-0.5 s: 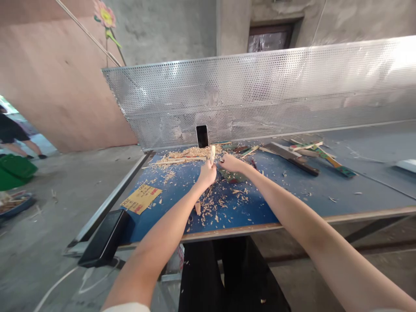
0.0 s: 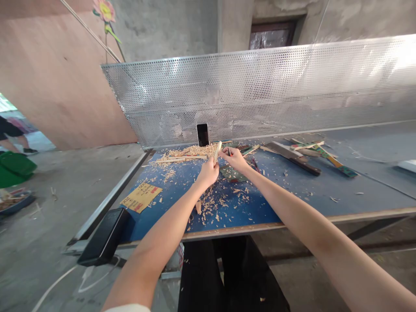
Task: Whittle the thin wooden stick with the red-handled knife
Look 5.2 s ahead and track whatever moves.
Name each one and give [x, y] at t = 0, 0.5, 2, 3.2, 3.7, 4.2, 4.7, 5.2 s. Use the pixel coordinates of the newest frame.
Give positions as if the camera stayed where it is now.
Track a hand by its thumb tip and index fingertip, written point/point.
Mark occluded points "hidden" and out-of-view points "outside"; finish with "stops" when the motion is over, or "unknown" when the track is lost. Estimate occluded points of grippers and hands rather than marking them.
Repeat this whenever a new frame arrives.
red-handled knife: [227, 153] [228, 153] [240, 161] hidden [224, 159] [222, 161] [224, 158] [230, 155]
right hand: [219, 152]/[223, 157] [221, 153]/[224, 158] [228, 144]/[235, 153] unknown

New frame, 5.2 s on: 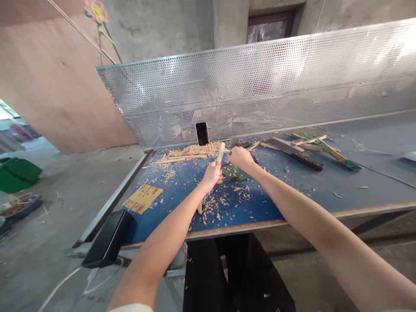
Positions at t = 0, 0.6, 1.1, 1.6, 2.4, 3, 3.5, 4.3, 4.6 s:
thin pale wooden stick: [220, 158] [218, 158] [220, 158] [219, 157] [209, 152] [218, 153] [219, 154] [209, 152] [217, 154]
left hand: [221, 160]/[218, 166] [219, 161]/[217, 168] [221, 161]/[220, 168] [218, 162]/[220, 168] [209, 158]/[213, 163] [217, 161]/[217, 165] [217, 162]/[217, 166] [209, 157]/[208, 162] [217, 159]/[214, 165]
right hand: [228, 154]/[231, 156] [225, 161]/[226, 159] [229, 155]/[230, 155] [230, 155]/[230, 155] [219, 158]/[223, 163] [218, 149]/[223, 155] [221, 152]/[224, 156] [231, 148]/[233, 154] [223, 156]/[226, 158]

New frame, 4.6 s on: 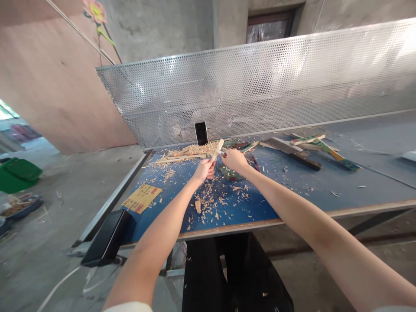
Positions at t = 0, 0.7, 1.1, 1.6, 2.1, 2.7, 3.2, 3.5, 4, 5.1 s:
left hand: [216, 158]/[214, 165] [221, 156]/[221, 160] [222, 158]/[219, 161] [222, 158]/[219, 162] [223, 159]/[221, 163] stops

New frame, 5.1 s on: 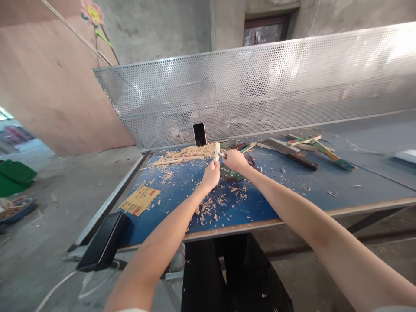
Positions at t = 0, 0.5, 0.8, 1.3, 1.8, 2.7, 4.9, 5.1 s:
thin pale wooden stick: [216, 157] [217, 158] [215, 158] [215, 156] [213, 160] [208, 167] [202, 153] [205, 154]
red-handled knife: [224, 156] [224, 157] [222, 156] [224, 155] [228, 154] [216, 163] [210, 157] [213, 158]
right hand: [224, 158]/[226, 160] [226, 160]/[226, 159] [226, 160]/[226, 158] [225, 158]/[226, 158] [222, 157]/[224, 152] [216, 165]/[219, 167] [213, 157]/[215, 162] [215, 156]/[217, 159]

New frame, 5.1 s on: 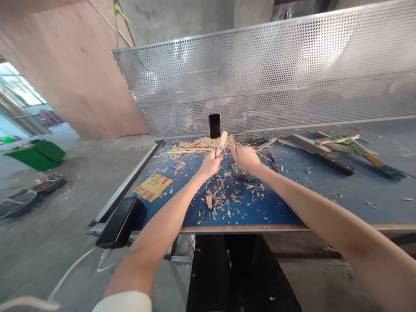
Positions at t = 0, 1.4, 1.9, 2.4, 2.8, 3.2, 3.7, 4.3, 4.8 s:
thin pale wooden stick: [221, 146] [221, 150] [221, 150] [223, 146] [225, 153] [216, 143] [229, 162] [237, 176] [236, 181]
red-handled knife: [228, 151] [232, 149] [232, 149] [246, 146] [245, 142] [249, 141] [250, 149] [243, 163] [242, 166]
left hand: [224, 154]/[221, 155] [227, 157]/[223, 159] [229, 155]/[222, 158] [226, 145]/[227, 154] [228, 150]/[229, 157] [197, 133]/[214, 140] [225, 141]/[221, 150] [233, 143]/[232, 158] [231, 143]/[227, 153]
right hand: [231, 149]/[232, 152] [233, 147]/[236, 154] [233, 148]/[234, 153] [244, 136]/[239, 155] [234, 142]/[236, 146] [236, 140]/[245, 147] [244, 153]/[250, 154] [240, 164]/[246, 170] [240, 167]/[247, 172]

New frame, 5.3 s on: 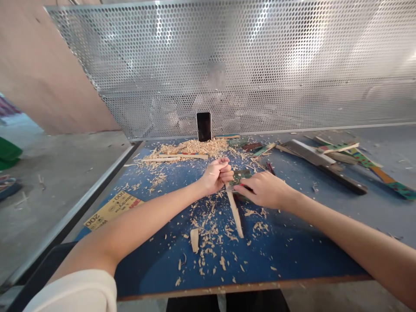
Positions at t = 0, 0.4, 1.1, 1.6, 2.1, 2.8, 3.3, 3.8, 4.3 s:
thin pale wooden stick: [233, 206] [225, 209] [224, 211] [224, 211] [226, 212] [226, 212] [227, 210] [227, 209] [224, 195]
red-handled knife: [240, 186] [232, 186] [231, 204] [232, 203] [233, 197] [233, 197] [231, 191] [234, 196] [234, 195]
left hand: [231, 163]/[227, 162] [224, 157]/[223, 164] [228, 161]/[222, 167] [227, 161]/[222, 167] [228, 160]/[223, 167] [228, 159]/[223, 168] [224, 161]/[223, 167] [229, 157]/[223, 167] [230, 137]/[225, 147]
right hand: [236, 188]/[248, 193] [232, 186]/[239, 191] [233, 193]/[246, 204] [236, 193]/[245, 201] [237, 193]/[246, 201] [239, 194]/[243, 200] [238, 185]/[243, 190] [240, 190]/[242, 194] [235, 193]/[243, 194]

